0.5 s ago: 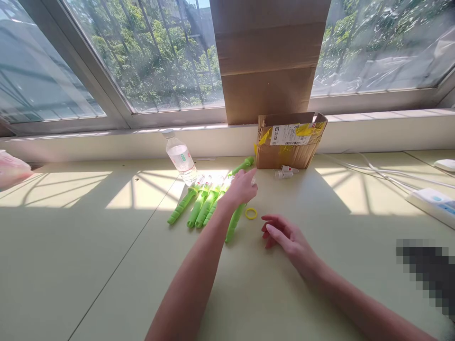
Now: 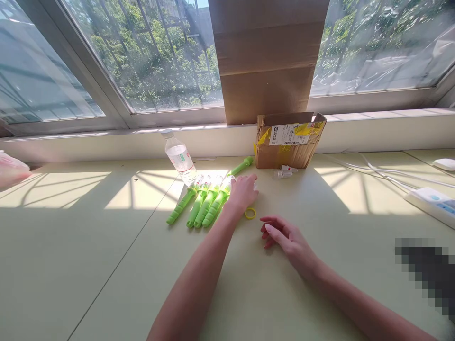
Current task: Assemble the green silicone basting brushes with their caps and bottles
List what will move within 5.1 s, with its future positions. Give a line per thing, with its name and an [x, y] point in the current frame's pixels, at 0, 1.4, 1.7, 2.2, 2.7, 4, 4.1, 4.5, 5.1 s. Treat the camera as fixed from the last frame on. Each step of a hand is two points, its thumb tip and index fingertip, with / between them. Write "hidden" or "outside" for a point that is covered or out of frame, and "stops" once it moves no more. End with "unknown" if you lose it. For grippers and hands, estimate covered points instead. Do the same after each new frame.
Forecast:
green silicone brush handle: [242, 167] [242, 167] [242, 167] [242, 167] [242, 167] [242, 164] [242, 164] [238, 159] [231, 176]
yellow plastic ring: [250, 213] [250, 213] [251, 214] [256, 220] [254, 217] [255, 217] [255, 218] [256, 217] [263, 216]
right hand: [268, 224]/[260, 222] [259, 252]/[248, 228] [255, 254]/[247, 230] [257, 251]/[251, 225] [260, 245]/[253, 225] [257, 247]/[251, 234] [257, 247]/[251, 234] [258, 246]/[250, 231] [268, 233]/[260, 224]

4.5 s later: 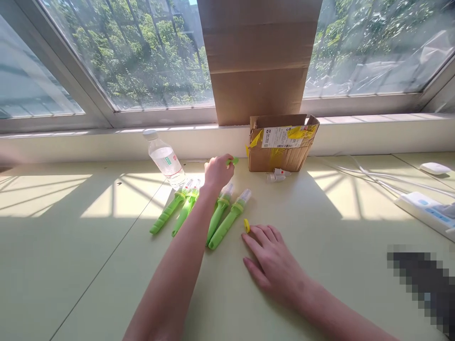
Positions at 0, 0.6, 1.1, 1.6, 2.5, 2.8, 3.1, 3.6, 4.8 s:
green silicone brush handle: [229, 163] [222, 184] [243, 206] [248, 207] [247, 206] [246, 206] [245, 204] [252, 209] [262, 233]
yellow plastic ring: [247, 225] [256, 224] [267, 225] [270, 224] [272, 218] [272, 218] [270, 217] [278, 210] [276, 211]
left hand: [231, 164]/[234, 161] [224, 175]/[224, 179] [243, 201]/[247, 201] [246, 204]/[250, 201] [242, 202]/[246, 200] [243, 199]/[245, 198] [242, 196]/[244, 196] [244, 213]/[244, 205] [258, 241]/[262, 223]
right hand: [249, 257]/[241, 240] [259, 242]/[252, 233] [267, 228]/[268, 213] [271, 226]/[271, 211] [276, 219]/[275, 208] [275, 219]/[274, 210] [273, 220]/[271, 211] [281, 213]/[277, 204] [281, 217]/[274, 210]

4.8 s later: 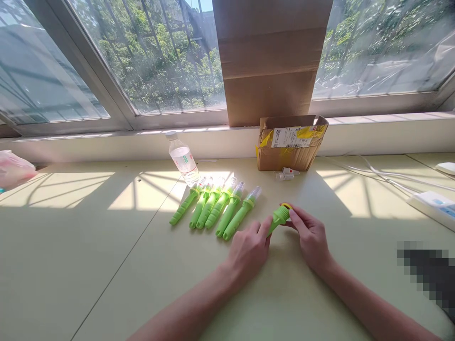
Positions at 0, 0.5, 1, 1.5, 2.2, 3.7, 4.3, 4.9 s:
left hand: [268, 234]/[271, 218] [268, 235]/[274, 220] [267, 236]/[273, 219] [269, 236]/[269, 224] [270, 237]/[271, 229] [273, 234]/[273, 225] [274, 231]/[273, 226] [275, 230]/[274, 229]
right hand: [291, 211]/[283, 205] [288, 211]/[284, 209] [287, 215]/[294, 217] [285, 216]/[293, 217] [282, 215]/[292, 218] [278, 220]/[291, 216] stops

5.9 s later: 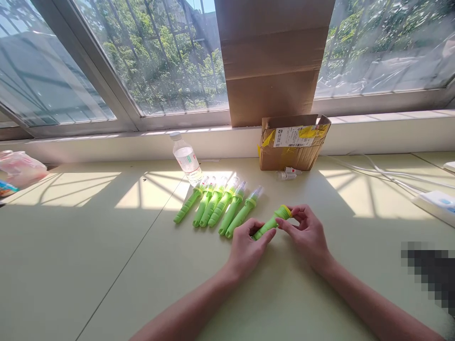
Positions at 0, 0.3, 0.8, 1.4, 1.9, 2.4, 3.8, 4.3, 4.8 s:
right hand: [280, 220]/[291, 216] [278, 222]/[290, 216] [278, 223]/[290, 217] [279, 222]/[288, 217] [279, 223]/[289, 218] [279, 221]/[289, 219] [275, 228]/[289, 221] [277, 225]/[287, 219] [278, 224]/[288, 220]

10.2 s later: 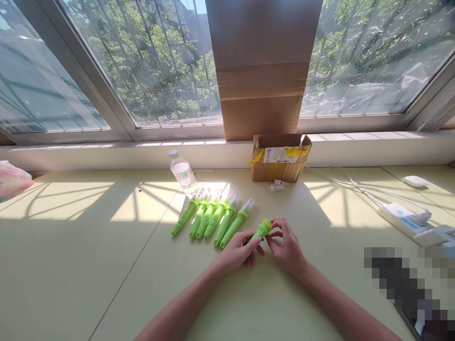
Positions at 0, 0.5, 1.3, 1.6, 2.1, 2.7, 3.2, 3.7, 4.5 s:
left hand: [263, 238]/[265, 251] [266, 246]/[260, 238] [260, 238]/[256, 238] [260, 238]/[255, 238] [257, 235]/[253, 239] [257, 235]/[252, 240] [257, 235]/[256, 242] [258, 243]/[255, 238] [261, 240]/[255, 242]

